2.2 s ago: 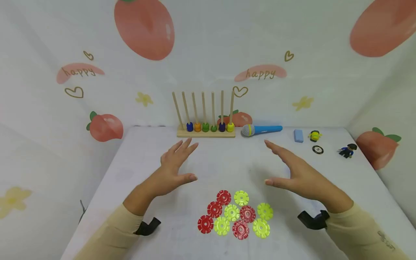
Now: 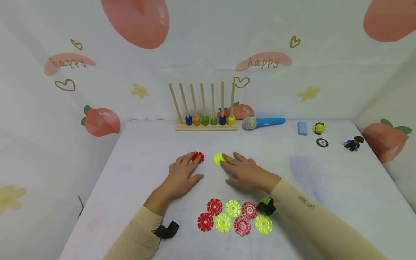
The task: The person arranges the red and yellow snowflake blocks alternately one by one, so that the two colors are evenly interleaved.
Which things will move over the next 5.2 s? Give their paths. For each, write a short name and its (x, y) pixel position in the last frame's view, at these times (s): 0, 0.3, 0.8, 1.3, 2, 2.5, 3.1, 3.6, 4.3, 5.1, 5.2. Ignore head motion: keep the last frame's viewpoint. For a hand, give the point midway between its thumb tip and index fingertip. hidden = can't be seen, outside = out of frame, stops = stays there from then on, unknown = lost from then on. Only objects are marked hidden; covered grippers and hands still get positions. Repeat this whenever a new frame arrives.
red snowflake block: (250, 210) (250, 210) (250, 210) (250, 210) (250, 210) (250, 210) (249, 202) (238, 160) (230, 158) (225, 157) (225, 157)
right hand: (221, 173) (215, 171) (211, 172) unknown

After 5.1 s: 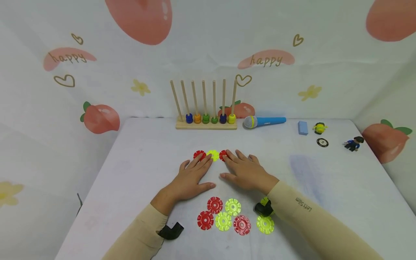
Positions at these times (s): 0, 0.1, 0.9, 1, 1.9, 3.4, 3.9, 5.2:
yellow snowflake block: (266, 204) (266, 204) (266, 204) (266, 204) (267, 182) (239, 155) stops
red snowflake block: (242, 225) (242, 225) (242, 225) (242, 225) (242, 225) (242, 225) (242, 225) (237, 238)
right hand: (220, 167) (220, 167) (267, 172) (271, 179) (267, 179) (237, 168) (237, 165) (238, 241)

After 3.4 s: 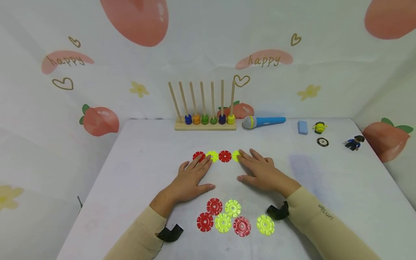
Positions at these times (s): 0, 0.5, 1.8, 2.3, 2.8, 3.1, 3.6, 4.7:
red snowflake block: (242, 227) (242, 227) (237, 239) (252, 186) (261, 159) (258, 158) (251, 155) (252, 155)
right hand: (236, 168) (236, 166) (237, 242) (255, 185) (266, 160) (258, 168) (250, 168) (263, 225)

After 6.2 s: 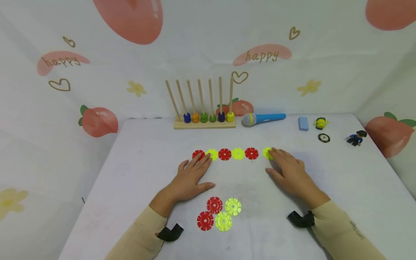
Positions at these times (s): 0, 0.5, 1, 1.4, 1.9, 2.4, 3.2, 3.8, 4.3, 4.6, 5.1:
red snowflake block: (214, 205) (214, 205) (214, 205) (214, 205) (214, 205) (218, 203) (284, 149) (279, 151) stops
right hand: (267, 162) (262, 162) (259, 164) (259, 163) (227, 185) (211, 207) (283, 147) (275, 161) (273, 162) (267, 154) (229, 203)

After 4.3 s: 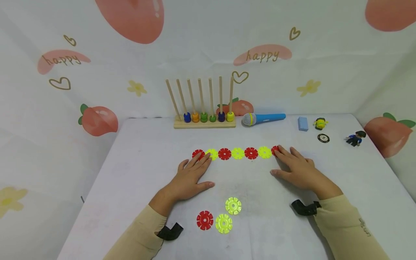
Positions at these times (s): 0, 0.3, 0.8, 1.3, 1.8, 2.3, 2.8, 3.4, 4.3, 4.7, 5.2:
yellow snowflake block: (233, 206) (233, 206) (233, 206) (250, 174) (297, 149) (293, 149) stops
red snowflake block: (205, 220) (205, 220) (205, 220) (205, 220) (205, 220) (205, 220) (205, 220) (205, 220) (209, 221) (244, 176) (309, 149)
right hand: (272, 162) (267, 154) (229, 202) (249, 173) (301, 146) (288, 158) (286, 160) (273, 151) (206, 224) (244, 172) (313, 144)

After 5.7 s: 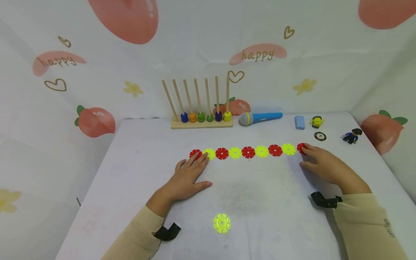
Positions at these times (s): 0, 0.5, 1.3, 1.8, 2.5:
yellow snowflake block: (222, 223) (222, 223) (222, 223) (225, 226) (306, 154)
right hand: (299, 158) (297, 159) (257, 171) (222, 229) (313, 150)

